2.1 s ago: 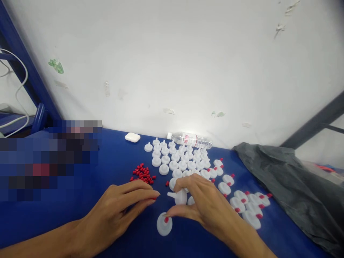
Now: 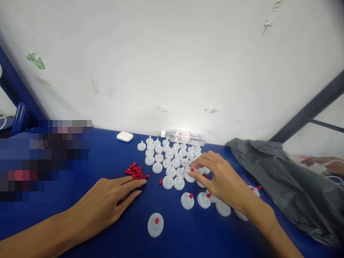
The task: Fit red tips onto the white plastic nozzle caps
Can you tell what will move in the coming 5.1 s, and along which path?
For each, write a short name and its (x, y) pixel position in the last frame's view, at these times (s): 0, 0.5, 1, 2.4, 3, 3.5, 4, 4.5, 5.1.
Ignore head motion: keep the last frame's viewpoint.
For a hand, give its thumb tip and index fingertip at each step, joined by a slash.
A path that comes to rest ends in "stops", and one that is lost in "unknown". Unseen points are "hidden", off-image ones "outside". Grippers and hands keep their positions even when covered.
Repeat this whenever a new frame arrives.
white plastic nozzle cap: (190, 174) (191, 183) stops
white plastic nozzle cap: (189, 171) (189, 171) (189, 169) (152, 206) (188, 166) (194, 167) (188, 172) stops
white plastic nozzle cap: (179, 183) (179, 183) (179, 183) (179, 183) (179, 183) (179, 183) (179, 183) (180, 174) (163, 204)
small red tip: (192, 170) (194, 178) stops
small red tip: hidden (140, 190) (141, 187) (141, 201) (183, 162) (193, 162) hidden hidden (191, 168)
small red tip: hidden hidden hidden hidden hidden hidden (140, 193) (142, 191) (147, 202)
left hand: (138, 191)/(148, 183) (140, 192)/(144, 195) (138, 189)/(144, 186) (139, 204)/(144, 214) (135, 188)/(139, 190) (135, 190)/(139, 194) (136, 194)/(143, 194) (137, 192)/(146, 190) (140, 208)/(149, 200)
right hand: (190, 172)/(191, 173) (191, 169)/(190, 173) (188, 171)/(183, 167) (150, 221)/(142, 204) (186, 168)/(180, 162) (191, 164)/(191, 164) (191, 165)/(190, 163) (185, 174)/(184, 177) (145, 224)/(156, 200)

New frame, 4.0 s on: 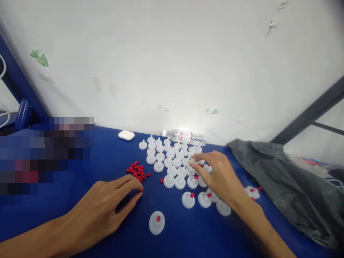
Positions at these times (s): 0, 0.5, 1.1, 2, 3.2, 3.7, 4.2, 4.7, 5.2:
white plastic nozzle cap: (180, 182) (181, 173) (164, 202) (156, 199) (180, 184) stops
white plastic nozzle cap: (182, 172) (182, 172) (182, 172) (182, 172) (180, 172) (166, 191) (158, 201) (156, 203) (188, 165)
small red tip: (141, 191) (143, 189) (149, 200) hidden hidden hidden hidden (184, 178) (184, 178)
small red tip: hidden hidden hidden hidden (139, 192) (144, 191) (145, 197) (144, 201) (183, 158)
left hand: (138, 191)/(144, 192) (139, 190)/(147, 188) (141, 205)/(150, 198) unknown
right hand: (191, 164)/(190, 162) (187, 173)/(185, 176) (146, 221)/(157, 198) (156, 207)/(151, 209) (184, 175)/(178, 173) (166, 199)/(158, 187) (157, 209)/(151, 195) (162, 207)/(150, 216) (191, 173)/(176, 167)

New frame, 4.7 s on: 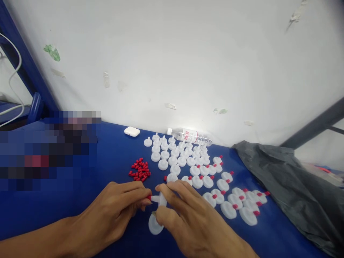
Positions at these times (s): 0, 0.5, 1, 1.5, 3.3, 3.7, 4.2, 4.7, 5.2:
white plastic nozzle cap: (161, 200) (194, 164) (186, 171) stops
white plastic nozzle cap: (175, 170) (175, 170) (175, 170) (177, 169) (159, 202) (160, 193) (165, 176) (153, 182) (153, 182)
small red tip: (149, 197) (190, 157) hidden hidden (189, 166) stops
small red tip: hidden hidden hidden (148, 185) (147, 197) (150, 189) (157, 172) hidden hidden
left hand: (141, 194)/(152, 204) (144, 180)/(153, 171) (145, 182)/(151, 173) (147, 184)/(151, 185) (140, 193)/(144, 213) (148, 192)/(155, 193) (148, 191)/(153, 187) (147, 192)/(148, 195) (144, 192)/(146, 196)
right hand: (168, 205)/(155, 213) (197, 172)/(182, 165) (189, 173)/(179, 166) (179, 180)/(171, 169) (160, 220)/(154, 225) (167, 196)/(152, 204) (190, 174)/(172, 164) (173, 183)/(168, 178) (172, 184)/(166, 172)

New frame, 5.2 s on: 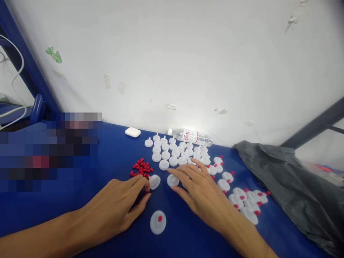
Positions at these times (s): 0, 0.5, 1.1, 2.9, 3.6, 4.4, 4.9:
white plastic nozzle cap: (154, 182) (154, 182) hidden hidden (138, 204) (148, 198) (168, 170)
white plastic nozzle cap: (173, 180) (169, 195) (166, 198) (160, 206) (182, 183) (178, 186) (176, 188)
small red tip: (148, 191) (150, 196) (152, 212) hidden (176, 181) (178, 183) (179, 184)
left hand: (145, 192)/(147, 196) (147, 193)/(151, 195) (147, 209)/(156, 213) unknown
right hand: (173, 184)/(166, 172) (165, 204)/(164, 189) (162, 208)/(159, 191) (158, 212)/(152, 192) (177, 178)/(175, 182) (163, 201)/(161, 204) (189, 169)/(184, 172)

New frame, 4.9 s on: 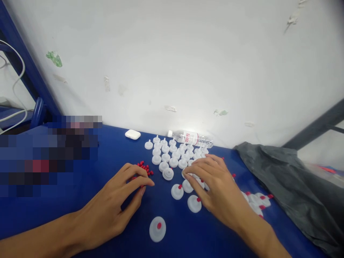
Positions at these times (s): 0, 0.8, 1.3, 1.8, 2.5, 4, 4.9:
white plastic nozzle cap: hidden hidden hidden hidden hidden (150, 199) (211, 161)
small red tip: hidden hidden hidden hidden (143, 177) (140, 196) (211, 156)
left hand: (140, 186)/(154, 184) (134, 177)/(149, 179) (140, 181)/(152, 179) (136, 183)/(149, 189) (144, 177)/(149, 174) (154, 199)/(157, 185) (139, 185)/(145, 188)
right hand: (189, 172)/(184, 175) (173, 172)/(172, 177) (173, 179)/(173, 182) (211, 150)/(209, 151) unknown

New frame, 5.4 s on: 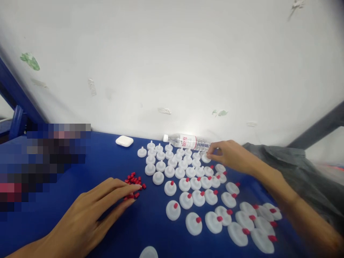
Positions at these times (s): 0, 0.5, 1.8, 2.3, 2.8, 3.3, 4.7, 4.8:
white plastic nozzle cap: (206, 158) (164, 198) (175, 166) (205, 163) stops
white plastic nozzle cap: hidden (203, 155) (203, 155) (203, 155) (204, 154) (164, 188) (147, 211) (157, 195)
small red tip: (132, 196) (133, 205) (156, 167) (207, 158) stops
small red tip: hidden hidden hidden hidden hidden (134, 198) (134, 207) (147, 189)
left hand: (130, 202)/(138, 193) (130, 205)/(135, 201) (129, 197)/(138, 193) (130, 202)/(137, 200) (130, 200)/(140, 196) (134, 199)/(137, 196) unknown
right hand: (208, 154)/(210, 158) (147, 219)/(157, 197) (179, 164)/(174, 163) (207, 159)/(210, 161) (205, 150)/(204, 155) (164, 197)/(156, 183) (147, 213)/(136, 221) (157, 204)/(145, 207)

